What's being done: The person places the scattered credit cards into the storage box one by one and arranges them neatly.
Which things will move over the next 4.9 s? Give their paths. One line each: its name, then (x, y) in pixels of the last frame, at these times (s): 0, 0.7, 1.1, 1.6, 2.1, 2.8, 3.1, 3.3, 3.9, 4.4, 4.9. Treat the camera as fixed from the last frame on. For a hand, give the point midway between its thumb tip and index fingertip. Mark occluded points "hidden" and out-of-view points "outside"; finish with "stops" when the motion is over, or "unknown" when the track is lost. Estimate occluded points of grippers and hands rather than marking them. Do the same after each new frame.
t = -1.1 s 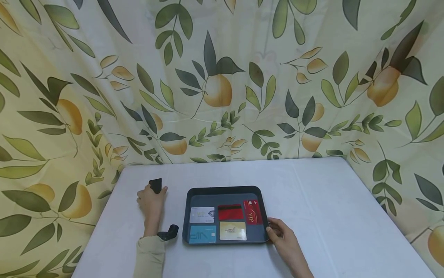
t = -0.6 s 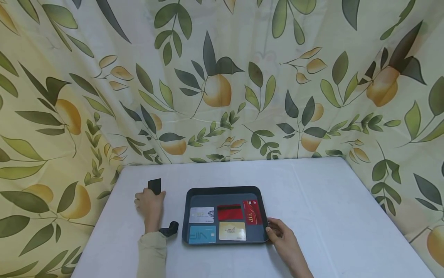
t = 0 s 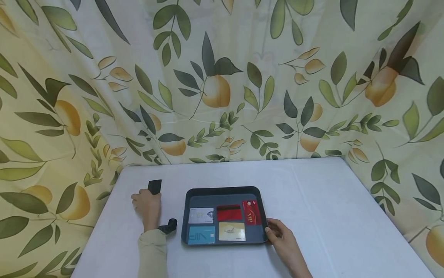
black card: (154, 188) (156, 187) (156, 186) (156, 185) (158, 184) (162, 181) (170, 181) (176, 182) (195, 185) (214, 195) (228, 204)
left hand: (160, 195) (159, 195) (158, 195) (158, 193) (158, 188) (163, 183) (170, 183) (177, 183) (196, 183) (215, 189) (228, 197)

